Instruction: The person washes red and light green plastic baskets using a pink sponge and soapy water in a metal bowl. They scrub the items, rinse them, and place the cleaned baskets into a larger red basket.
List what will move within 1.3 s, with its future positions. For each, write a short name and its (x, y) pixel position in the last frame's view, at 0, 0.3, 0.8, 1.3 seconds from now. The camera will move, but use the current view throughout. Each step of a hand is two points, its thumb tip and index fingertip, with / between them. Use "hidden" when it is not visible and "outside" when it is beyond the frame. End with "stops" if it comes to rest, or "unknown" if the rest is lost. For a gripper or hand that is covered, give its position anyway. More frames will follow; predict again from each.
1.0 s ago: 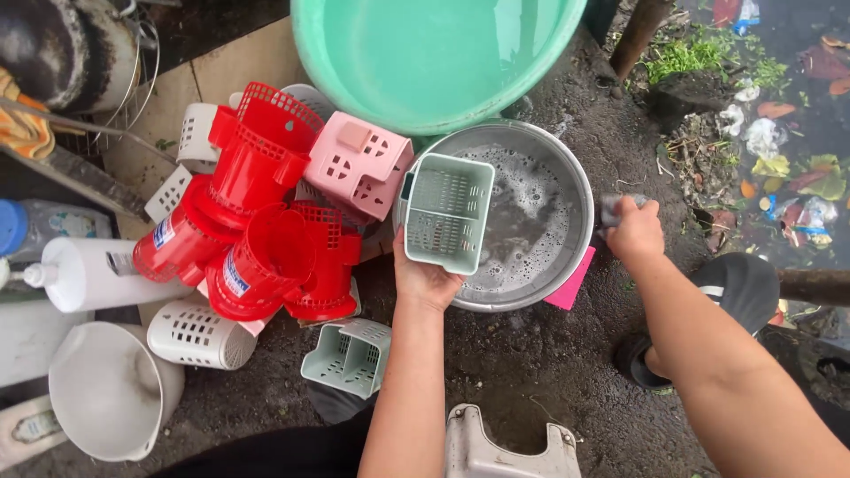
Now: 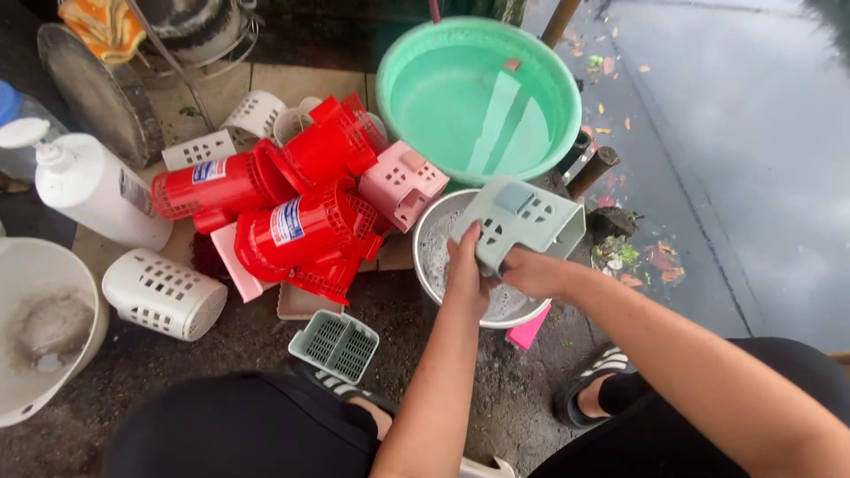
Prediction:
left hand: (479, 219)/(453, 236) (478, 218)/(474, 228) (487, 218)/(499, 221) (472, 232)/(493, 223)
right hand: (495, 280)/(478, 280) (502, 270)/(498, 273) (504, 262)/(499, 255) (510, 276)/(501, 270)

